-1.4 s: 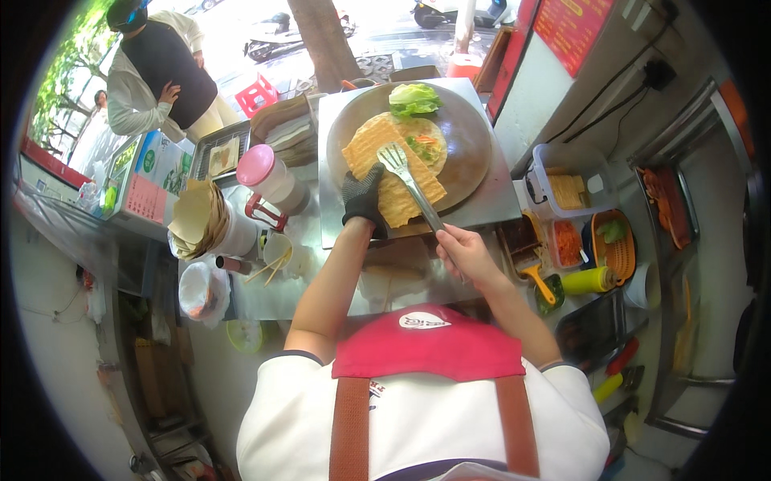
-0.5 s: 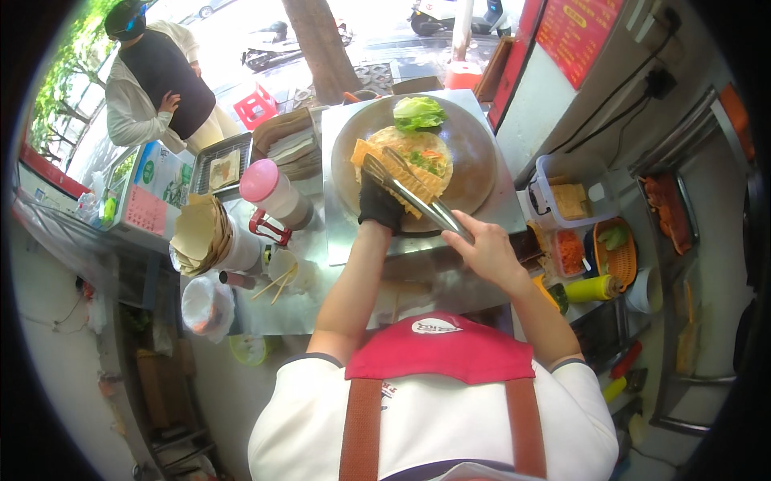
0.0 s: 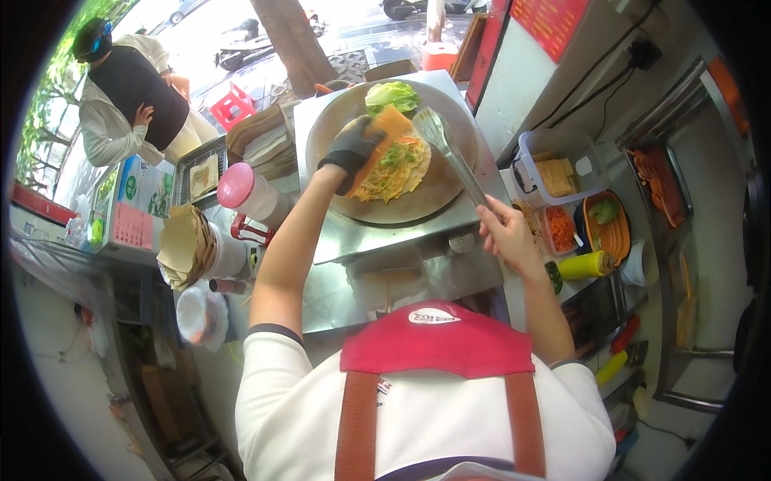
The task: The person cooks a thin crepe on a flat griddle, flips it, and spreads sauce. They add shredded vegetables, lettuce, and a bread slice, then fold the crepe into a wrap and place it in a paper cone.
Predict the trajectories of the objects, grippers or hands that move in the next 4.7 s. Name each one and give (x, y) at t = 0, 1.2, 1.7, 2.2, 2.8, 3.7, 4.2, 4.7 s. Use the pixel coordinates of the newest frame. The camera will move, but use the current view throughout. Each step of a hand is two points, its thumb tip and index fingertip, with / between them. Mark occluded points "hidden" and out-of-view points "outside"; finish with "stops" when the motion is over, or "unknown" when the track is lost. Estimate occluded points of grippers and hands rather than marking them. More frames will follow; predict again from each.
metal tongs: (457, 164) (465, 156) (489, 164) (422, 144) (458, 136) (518, 207) (474, 226) (425, 184)
golden crispy bread slice: (381, 142) (397, 165) (402, 173) (398, 171) (391, 173) (391, 173) (391, 173) (357, 152)
round crepe with toppings: (398, 165) (398, 165) (398, 165) (398, 165) (398, 165) (398, 165) (398, 165) (365, 139)
green lettuce leaves: (392, 97) (392, 97) (392, 97) (392, 97) (392, 97) (401, 96) (396, 94) (345, 95)
left hand: (382, 133)/(374, 122) (369, 183)/(377, 171) (373, 186)/(381, 171) (381, 185)/(378, 169) (294, 241)/(288, 227) (392, 118)/(389, 83) (388, 102)/(383, 86) (344, 113)/(344, 99)
right hand: (481, 208)/(480, 198) (489, 168)/(485, 177) (510, 200)/(502, 203) (455, 183)/(449, 178) (471, 159)/(476, 151) (521, 249)/(518, 238) (501, 267)/(493, 265) (444, 203)/(435, 213)

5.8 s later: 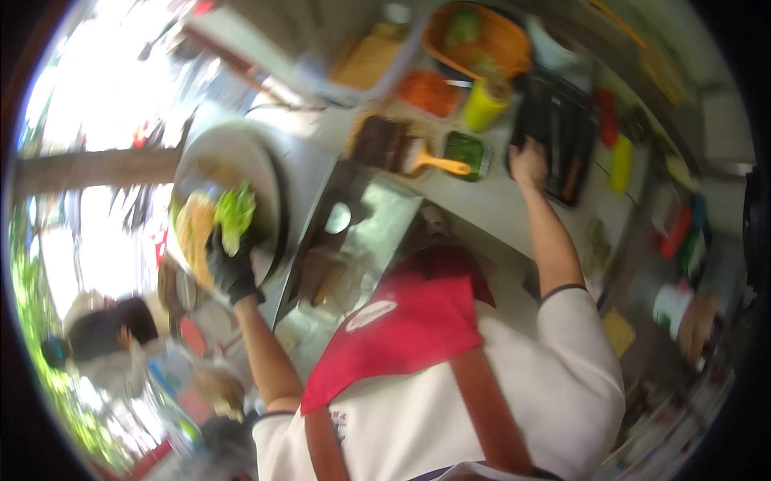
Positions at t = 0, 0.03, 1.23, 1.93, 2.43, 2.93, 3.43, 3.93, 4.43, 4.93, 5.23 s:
green lettuce leaves: (235, 214) (234, 218) (216, 256) (213, 251) (213, 251) (233, 235) (242, 235) (242, 239) (236, 244) stops
metal spatula with wooden handle: hidden hidden (242, 227) (256, 241) (255, 209) (266, 205) (251, 214) (243, 212) (254, 240) (249, 247) (200, 232)
left hand: (239, 241)/(218, 230) (239, 243)/(216, 234) (245, 261)/(234, 254) (248, 313)/(238, 309) (229, 257)/(212, 250) (221, 235)/(217, 228) (217, 228)/(216, 229) (225, 240)/(216, 237) (241, 328)/(234, 326) (243, 320)/(235, 317) (249, 270)/(240, 265)
right hand: (525, 144)/(537, 137) (524, 143)/(535, 139) (294, 245)/(269, 221) (298, 249)/(271, 240) (302, 225)/(276, 212) (305, 226)/(283, 209) (298, 234)/(274, 214) (290, 232)/(265, 213) (295, 250)/(270, 241) (288, 256)/(266, 245) (247, 239)/(222, 212)

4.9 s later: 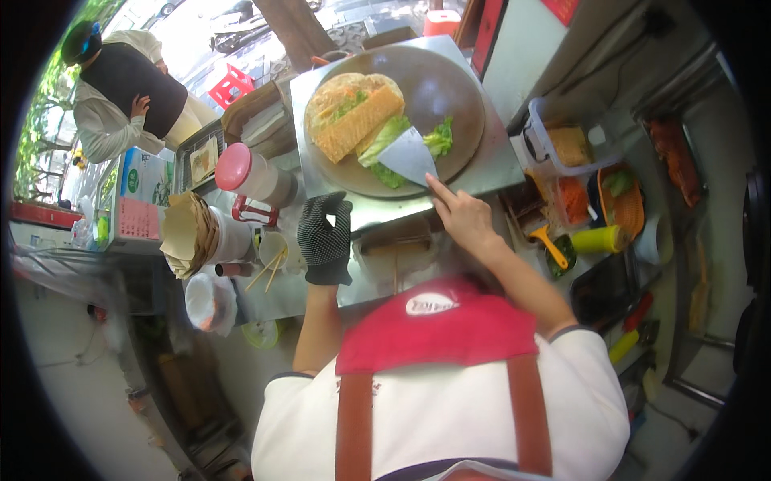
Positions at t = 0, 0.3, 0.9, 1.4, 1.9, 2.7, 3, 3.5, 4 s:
green lettuce leaves: (393, 147) (401, 151) (424, 138) (420, 132) (407, 142) (404, 138) (403, 135) (418, 140) (418, 140)
metal spatula with wooden handle: (413, 162) (449, 116) (502, 126) (470, 131) (489, 126) (456, 132) (458, 132) (460, 136) (503, 107)
left hand: (346, 206)/(342, 195) (387, 176)/(382, 164) (415, 149)/(396, 136) (426, 153)/(406, 145) (443, 166)/(435, 165) (449, 161)/(443, 162) (446, 163)/(440, 165) (451, 200)/(447, 194) (418, 217)/(411, 211)
right hand: (437, 202)/(430, 177) (488, 167)/(492, 132) (550, 148)/(554, 141) (504, 124)/(507, 120) (502, 89)/(498, 81) (445, 118)/(451, 104) (458, 116)/(458, 104) (473, 98)/(470, 89) (550, 90)/(548, 87)

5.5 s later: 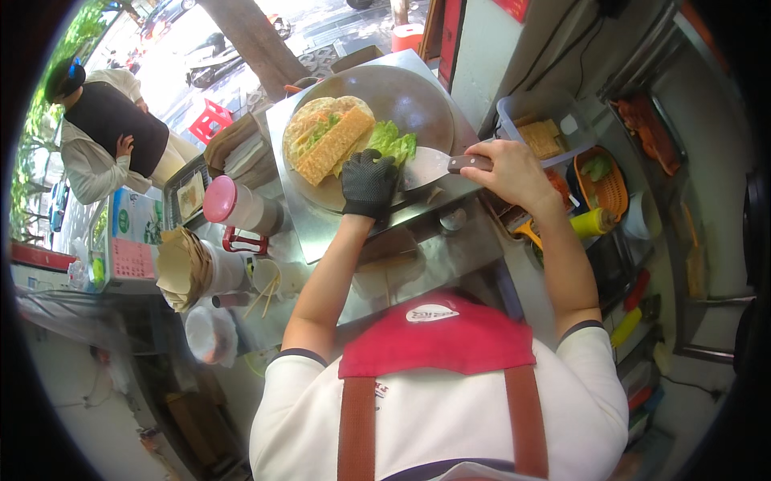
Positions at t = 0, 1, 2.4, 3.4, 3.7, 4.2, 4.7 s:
green lettuce leaves: (388, 144) (382, 154) (380, 157) (393, 171) (377, 175) stops
metal spatula with wooden handle: (436, 165) (392, 184) (417, 162) (428, 155) (398, 159) (411, 153) (471, 182)
left hand: (394, 170)/(391, 162) (338, 240)/(333, 230) (364, 157)/(354, 146) (391, 185)/(384, 168) (357, 216)/(345, 207) (343, 240)/(336, 231) (357, 217)/(354, 206)
right hand: (471, 170)/(476, 153) (422, 224)/(411, 200) (441, 199)/(435, 177) (452, 205)/(449, 179) (425, 210)/(417, 188) (433, 206)/(428, 181) (478, 236)/(491, 215)

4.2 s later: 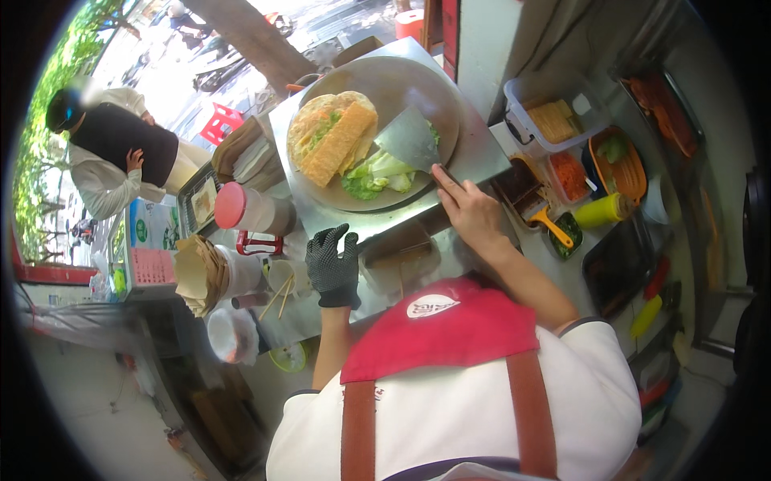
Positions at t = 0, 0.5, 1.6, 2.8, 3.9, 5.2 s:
metal tongs: hidden hidden (645, 276) (428, 194) (364, 171) (471, 204)
green lettuce leaves: (382, 172) (382, 172) (382, 172) (404, 141) (329, 134) (316, 121)
metal spatula with wooden handle: (416, 144) (480, 172) hidden hidden hidden hidden
left hand: (351, 238)/(344, 229) (365, 214)/(361, 203) (425, 254)/(421, 245) (390, 160)/(385, 148) (322, 167)/(306, 154) (330, 164)/(318, 149)
right hand: (443, 198)/(436, 173) (490, 228)/(502, 206) (613, 289)/(627, 283) (439, 219)/(435, 215) (383, 184)/(379, 187) (497, 236)/(488, 230)

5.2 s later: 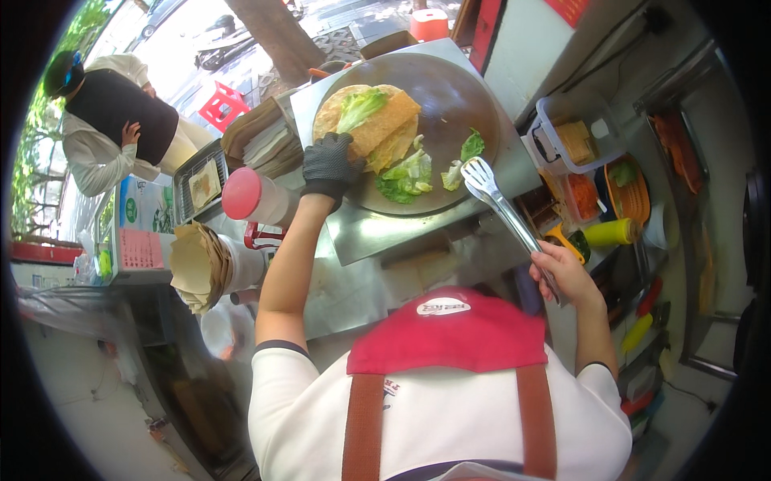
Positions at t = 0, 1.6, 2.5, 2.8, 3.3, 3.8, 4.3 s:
metal tongs: (511, 220) (494, 189) (460, 171) (455, 159) (424, 114) (424, 150) (419, 145)
left hand: (361, 161)/(348, 143) (422, 157)/(416, 148) (354, 131)/(345, 119) (333, 176)/(323, 166) (347, 144)/(334, 129) (351, 107)/(341, 91) (357, 125)/(355, 121)
right hand: (535, 254)/(523, 246) (516, 218)/(505, 204) (485, 208)/(480, 186) (485, 209)/(476, 182) (449, 140)/(446, 127) (453, 177)/(445, 161) (439, 163)/(429, 159)

